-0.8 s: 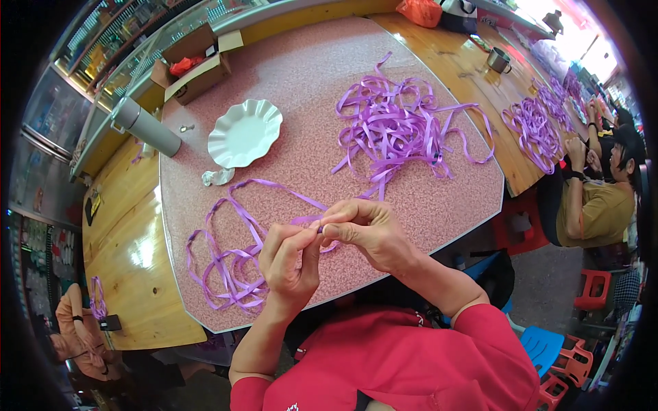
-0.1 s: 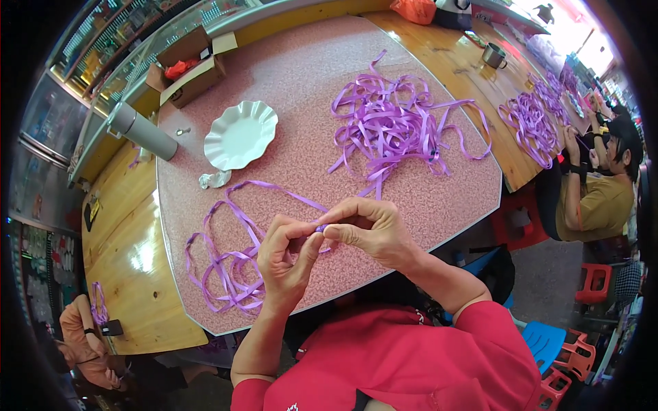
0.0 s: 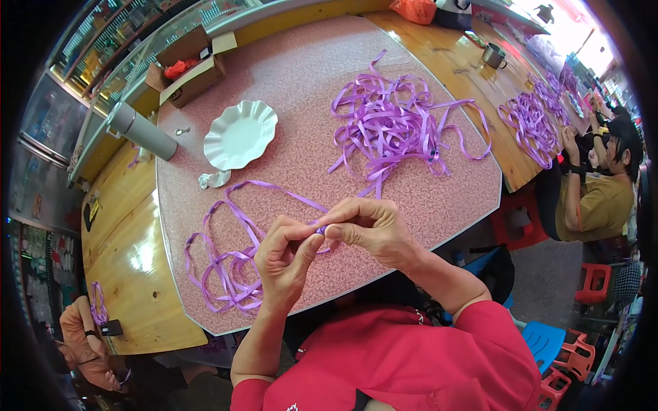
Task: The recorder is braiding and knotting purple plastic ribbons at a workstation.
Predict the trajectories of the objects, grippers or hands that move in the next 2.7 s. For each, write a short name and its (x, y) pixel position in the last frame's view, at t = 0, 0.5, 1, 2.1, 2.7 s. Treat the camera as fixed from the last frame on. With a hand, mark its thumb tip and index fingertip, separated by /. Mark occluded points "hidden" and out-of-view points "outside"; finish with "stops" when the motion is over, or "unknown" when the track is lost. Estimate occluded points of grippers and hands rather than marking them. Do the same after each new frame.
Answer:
right hand: (331, 230)/(321, 222) (332, 239)/(331, 231) (334, 244)/(329, 232) (334, 238)/(330, 227) (332, 234)/(330, 220)

